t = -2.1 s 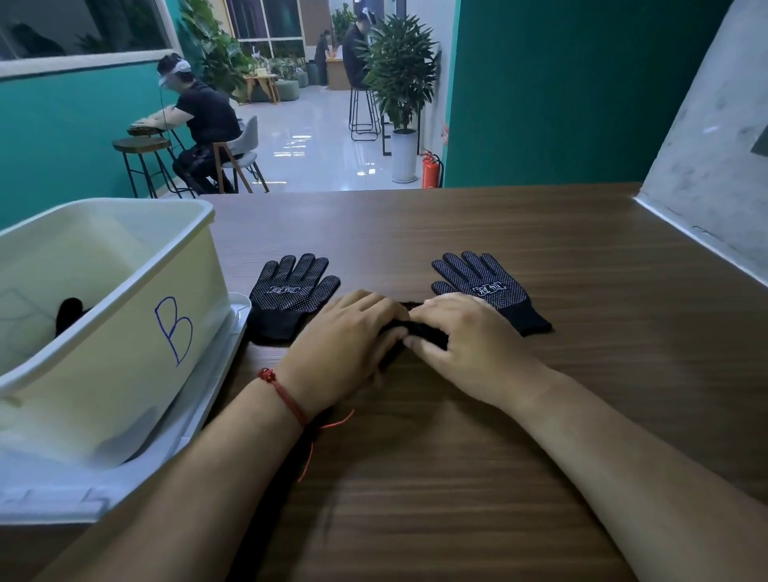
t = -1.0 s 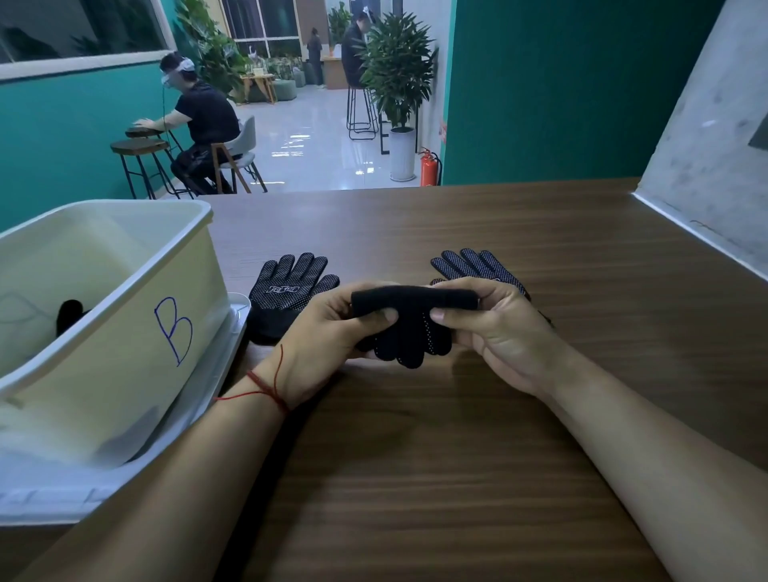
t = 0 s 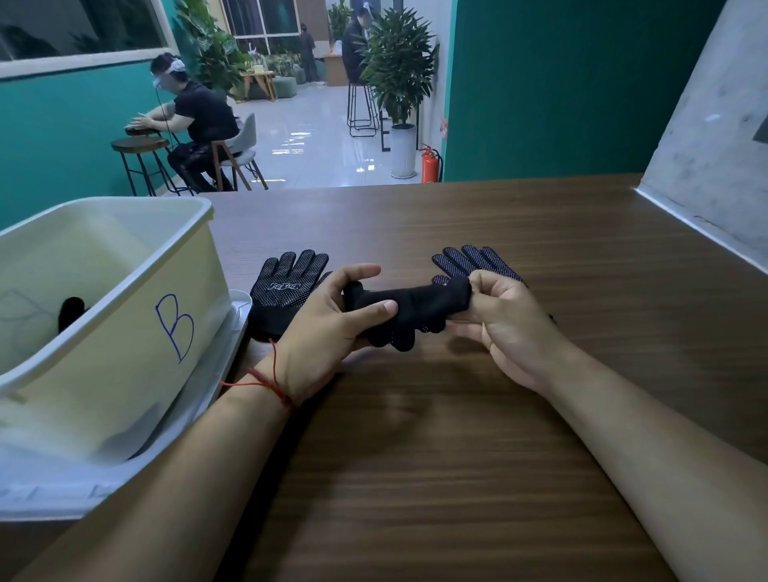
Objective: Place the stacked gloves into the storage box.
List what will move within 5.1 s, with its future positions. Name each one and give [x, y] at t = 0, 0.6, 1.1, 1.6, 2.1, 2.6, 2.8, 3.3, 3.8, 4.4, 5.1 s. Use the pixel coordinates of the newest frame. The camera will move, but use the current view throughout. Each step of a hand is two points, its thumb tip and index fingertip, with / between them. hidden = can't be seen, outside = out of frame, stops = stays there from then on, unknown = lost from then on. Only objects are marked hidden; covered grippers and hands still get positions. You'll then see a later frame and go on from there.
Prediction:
folded pair of black gloves: [408, 308] [408, 303] [319, 249] outside outside hidden hidden hidden hidden hidden hidden
black dotted work glove: [284, 292] [284, 292] [284, 292] [284, 292] [284, 292] [284, 292] [284, 292] [326, 283] [367, 326] [418, 380] [415, 391]
black dotted work glove: [478, 264] [478, 264] [478, 264] [478, 264] [478, 264] [478, 264] [478, 264] [436, 284] [433, 295] [446, 250] [420, 283]
left hand: [394, 308]/[382, 271] [390, 305]/[378, 271] [265, 248]/[257, 220] outside outside [225, 200]/[248, 182] [316, 265]/[311, 253] [361, 298]/[347, 291] [360, 323]/[370, 317] [421, 300]/[434, 340] [368, 261]/[415, 282]
right hand: [448, 300]/[456, 300] [434, 307]/[453, 294] [358, 253]/[371, 209] [25, 204]/outside [35, 205]/[29, 221] [304, 194]/[297, 199] [403, 258]/[401, 248] [444, 328]/[440, 291] [464, 307]/[472, 307] [479, 246]/[471, 207] [438, 284]/[462, 284]

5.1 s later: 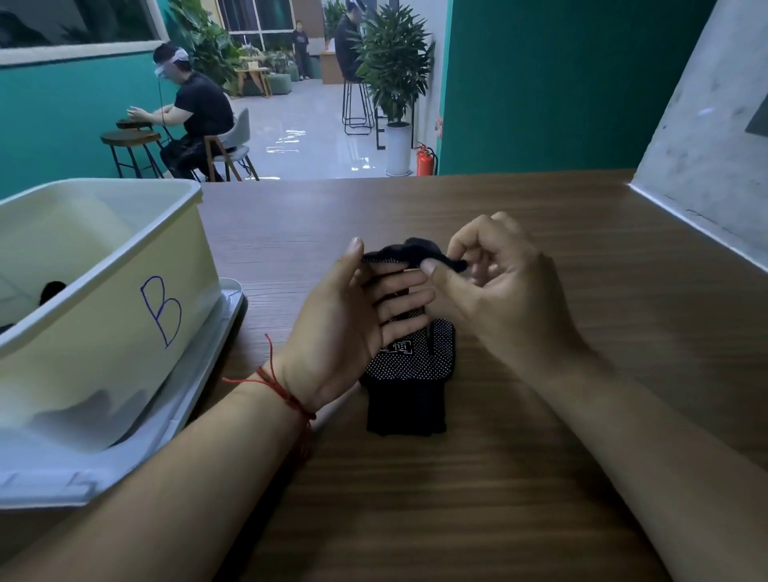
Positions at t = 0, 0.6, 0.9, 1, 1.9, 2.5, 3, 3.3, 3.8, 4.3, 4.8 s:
black dotted work glove: [414, 256] [389, 300] [390, 331] [391, 332] [391, 341] [389, 343] [387, 349] [390, 348] [388, 348] [395, 351] [401, 349]
left hand: [361, 244]/[409, 267] [335, 234]/[419, 277] [343, 234]/[399, 286] [350, 232]/[381, 294] [362, 303]/[357, 255] [375, 299]/[359, 262] [350, 291]/[369, 278] [355, 287]/[356, 287] [355, 283]/[357, 288] [385, 336]/[373, 325] [385, 331]/[382, 337]
right hand: [432, 267]/[456, 267] [402, 311]/[429, 304] [405, 379]/[424, 368] [407, 390]/[425, 378] [416, 395]/[394, 391] [419, 404]/[400, 402] [414, 408]/[405, 401] [416, 406]/[410, 401] [416, 410]/[409, 404] [424, 416]/[413, 406] [415, 406]/[417, 397]

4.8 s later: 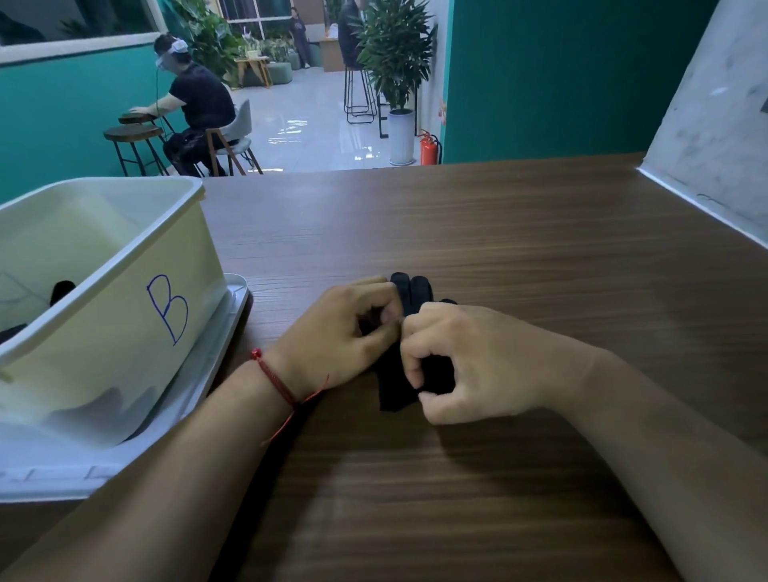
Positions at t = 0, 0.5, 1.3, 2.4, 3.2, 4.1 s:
black dotted work glove: hidden [427, 315] [413, 310] [420, 306] [417, 295] [414, 294]
black dotted work glove: [406, 342] [425, 306] [413, 301] [426, 301] [417, 290] [414, 292]
left hand: [389, 325]/[386, 331] [417, 325]/[427, 312] [394, 306]/[381, 275] [410, 294]/[408, 288] [404, 289]/[408, 279] [380, 251]/[417, 283]
right hand: [419, 399]/[421, 390] [437, 280]/[441, 281] [436, 307]/[435, 269] [417, 309]/[413, 293] [441, 286]/[436, 270] [447, 283]/[440, 264]

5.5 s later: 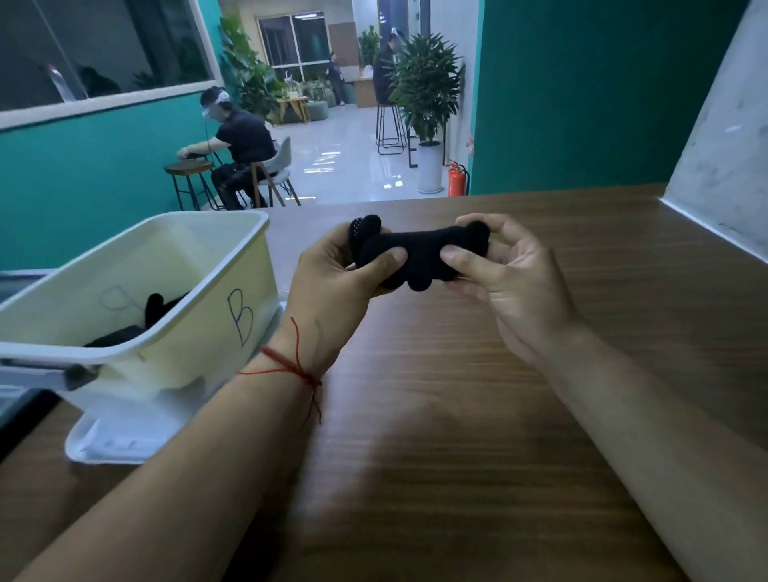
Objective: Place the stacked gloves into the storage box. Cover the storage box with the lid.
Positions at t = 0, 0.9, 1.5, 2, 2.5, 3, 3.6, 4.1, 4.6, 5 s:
black dotted work glove: [419, 254] [109, 249] hidden hidden hidden hidden hidden hidden hidden hidden
black dotted work glove: [419, 253] [108, 248] hidden hidden hidden hidden hidden hidden hidden hidden
white storage box marked B: [150, 318] [150, 318] [157, 321] [250, 270] [452, 253] [439, 212] [439, 212] [439, 212] [439, 212] [441, 249]
translucent box lid with grey handle: [138, 434] [138, 434] [138, 434] [138, 434] [156, 362] [167, 335] [267, 53] outside [436, 181] [435, 216]
left hand: [398, 259]/[387, 244] [57, 239]/[51, 211] [19, 302]/[55, 256] [123, 228]/[136, 193] [269, 355]/[246, 355] [260, 328]/[260, 333] [274, 176]/[282, 145] outside [328, 172]/[336, 195] [333, 209]/[339, 237]
right hand: [450, 257]/[461, 230] [129, 221]/[136, 205] [213, 262]/[224, 274] [327, 244]/[325, 236] [452, 247]/[457, 245] [402, 290]/[393, 310] [447, 111]/[449, 22] [571, 25]/[572, 9] [531, 170]/[525, 174] [532, 199]/[536, 203]

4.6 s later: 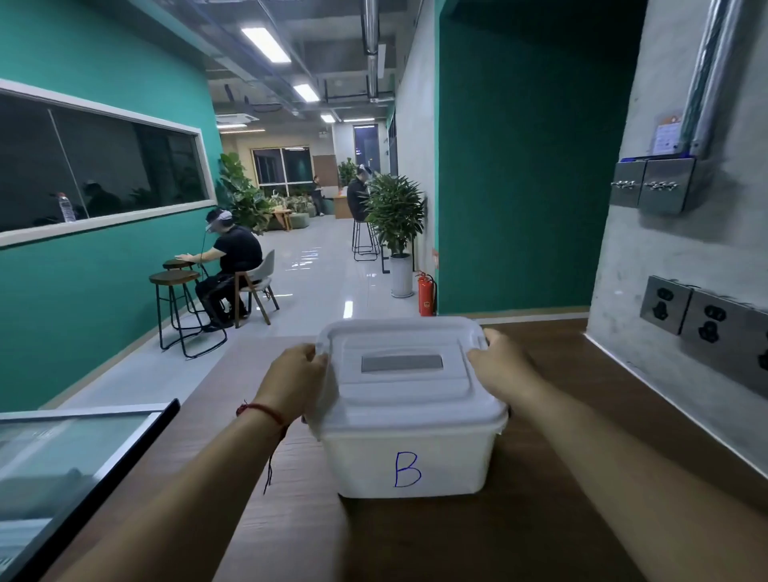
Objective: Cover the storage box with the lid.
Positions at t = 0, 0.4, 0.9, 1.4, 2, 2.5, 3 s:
white storage box marked B: [408, 444] [407, 446] [408, 449] [407, 448] [393, 487] [285, 498] [161, 507]
translucent box lid with grey handle: [403, 370] [404, 388] [407, 390] [407, 393] [380, 424] [291, 431] [181, 442]
left hand: [322, 349]/[327, 363] [324, 372]/[328, 394] [329, 379]/[331, 362] [389, 385]/[379, 367] [426, 413]/[411, 377] [348, 396]/[322, 376] [251, 400]/[231, 384]
right hand: [472, 349]/[470, 347] [477, 365]/[482, 363] [476, 367]/[477, 363] [478, 366]/[481, 367] [459, 345]/[462, 333] [348, 383]/[366, 386] [254, 387]/[278, 385]

